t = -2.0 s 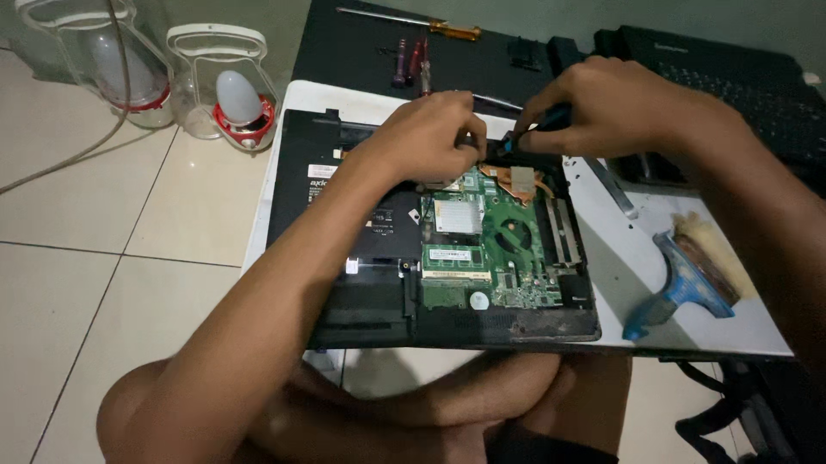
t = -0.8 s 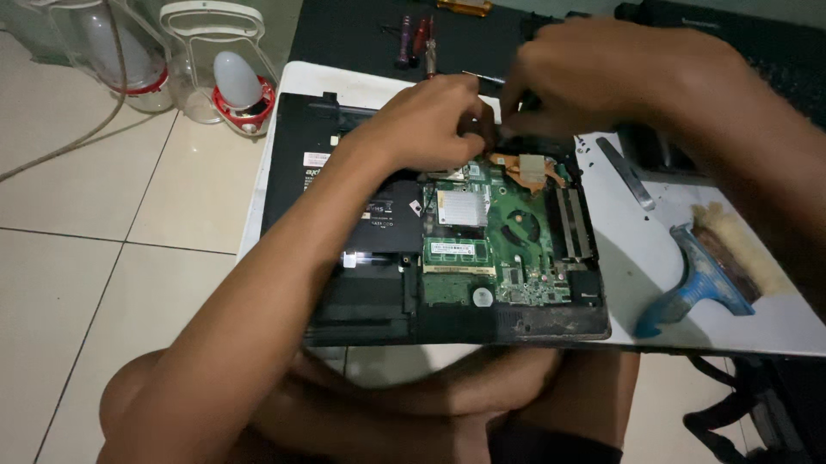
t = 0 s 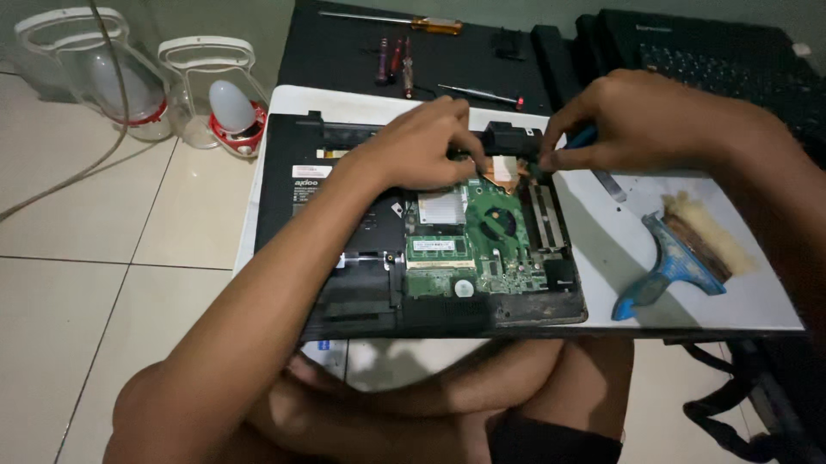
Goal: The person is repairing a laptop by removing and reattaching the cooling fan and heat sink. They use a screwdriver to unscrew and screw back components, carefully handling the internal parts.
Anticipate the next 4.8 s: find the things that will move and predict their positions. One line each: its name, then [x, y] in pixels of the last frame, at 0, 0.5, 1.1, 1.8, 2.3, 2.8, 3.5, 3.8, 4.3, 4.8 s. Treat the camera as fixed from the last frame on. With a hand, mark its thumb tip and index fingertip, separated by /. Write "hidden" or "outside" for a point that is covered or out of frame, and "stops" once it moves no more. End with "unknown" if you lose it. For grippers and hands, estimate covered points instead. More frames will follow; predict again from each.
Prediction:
blue-handled screwdriver: [578, 139] [569, 144] [569, 114] [570, 84] [584, 108] [615, 85] [537, 143] [531, 139] [496, 65] [439, 112]
left hand: [477, 166]/[487, 173] [465, 160]/[468, 163] [459, 154]/[466, 160] [460, 155]/[455, 148] [454, 158]/[455, 150] [452, 164]/[451, 153] [467, 159]/[463, 143] [505, 156]/[503, 142] [463, 47]/[463, 62] [457, 77]/[455, 99]
right hand: [545, 171]/[545, 162] [550, 173]/[540, 162] [527, 167]/[533, 157] [566, 99]/[560, 78] [590, 124]/[569, 119] [615, 105]/[602, 92] [535, 162]/[523, 143] [529, 156]/[517, 136] [557, 118]/[557, 108] [540, 72]/[539, 53]

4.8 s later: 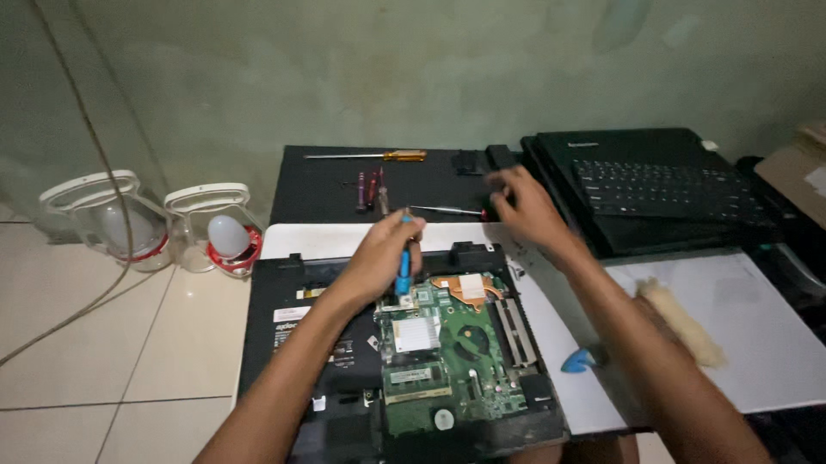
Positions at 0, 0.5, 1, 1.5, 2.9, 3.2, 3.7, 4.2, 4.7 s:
blue-handled screwdriver: [404, 258] [391, 250] [386, 217] [380, 212] [387, 259] stops
notched black plastic cover: [470, 162] [467, 183] [436, 264] [444, 248] [472, 240] [467, 232] [465, 238] [461, 243] [461, 248]
left hand: [418, 222]/[420, 238] [402, 210]/[399, 223] [411, 228]/[395, 196] [402, 214]/[400, 217] [382, 255]/[393, 257] [351, 220]/[368, 218] [363, 247]/[367, 250] stops
right hand: [494, 200]/[490, 184] [476, 186]/[480, 183] [452, 251]/[447, 247] [469, 241]/[464, 239] [486, 223]/[481, 211] [485, 229]/[483, 207] [483, 231]/[478, 208] [478, 237]/[471, 216] [474, 239]/[468, 219]

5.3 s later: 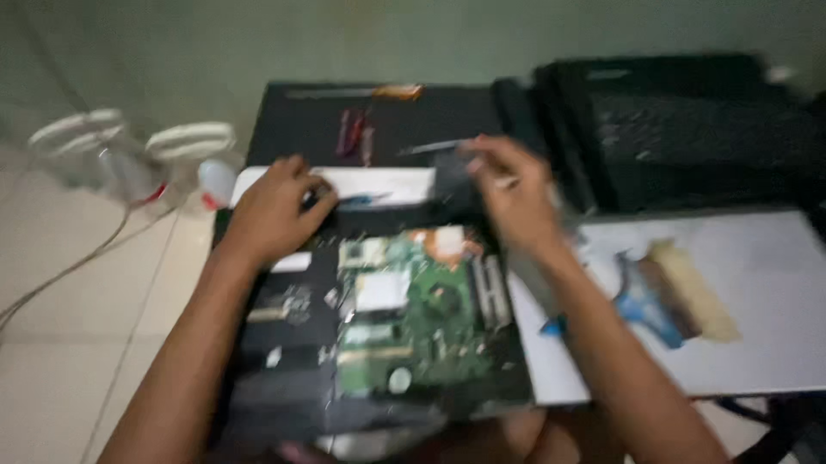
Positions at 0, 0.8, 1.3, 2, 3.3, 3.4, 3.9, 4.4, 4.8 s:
notched black plastic cover: [454, 180] [415, 251] [495, 157] [473, 174] hidden hidden hidden hidden [511, 258]
small black plastic hinge cover: hidden hidden hidden [393, 175] hidden hidden [301, 227] [297, 226] [304, 223]
left hand: [333, 198]/[326, 199] [335, 204]/[329, 200] [338, 199]/[334, 192] [399, 162]/[402, 149] [330, 229]/[326, 237] [327, 226]/[323, 235] [283, 215]/[289, 221] [261, 208]/[285, 203] [273, 225]/[282, 215]
right hand: [474, 163]/[465, 148] [424, 245]/[413, 226] [526, 148]/[510, 126] [501, 152]/[484, 140] [489, 194]/[501, 200] [473, 197]/[496, 201] [450, 191]/[460, 176] [338, 212]/[335, 211] [338, 213]/[330, 210]

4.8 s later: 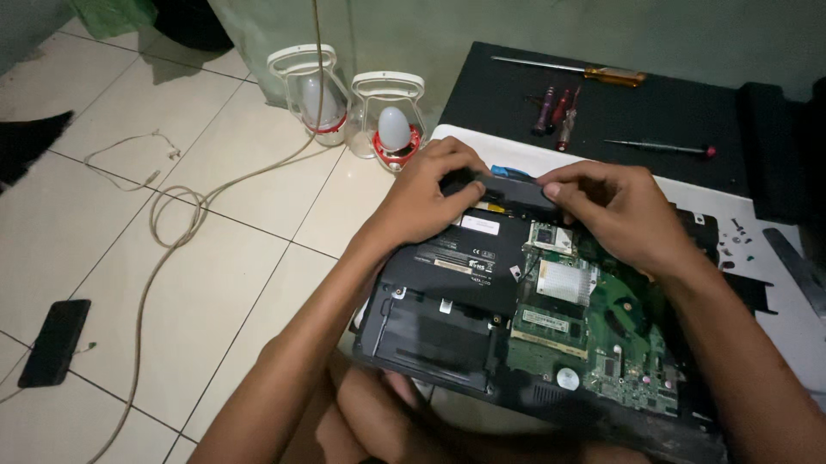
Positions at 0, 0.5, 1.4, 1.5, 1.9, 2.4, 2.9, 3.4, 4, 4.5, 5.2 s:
left hand: [480, 184]/[489, 176] [486, 158]/[489, 148] [483, 197]/[491, 193] [480, 194]/[491, 192] [487, 191]/[492, 190] [485, 194]/[488, 190] [471, 207]/[481, 190] [471, 215]/[476, 211] [492, 239]/[497, 201] [504, 208]/[504, 197] [494, 199]/[502, 201]
right hand: [551, 190]/[537, 184] [549, 214]/[537, 194] [540, 222]/[527, 203] [539, 222]/[523, 201] [532, 229]/[524, 207] [524, 224]/[529, 217] [527, 221]/[528, 210] [526, 222]/[532, 226] [625, 156]/[602, 147] outside/[823, 237] [755, 243]/[744, 228]

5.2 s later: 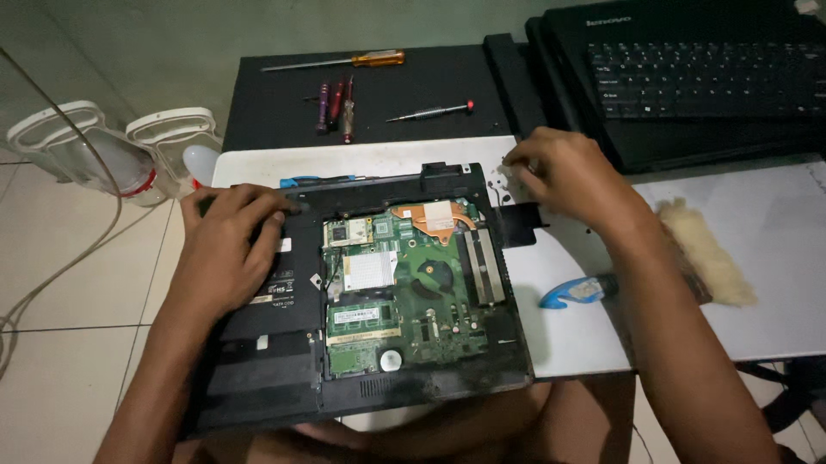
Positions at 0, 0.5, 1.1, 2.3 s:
right hand: [521, 173]/[510, 163] [501, 184]/[502, 172] [488, 175]/[492, 168] [316, 231]/[309, 223]

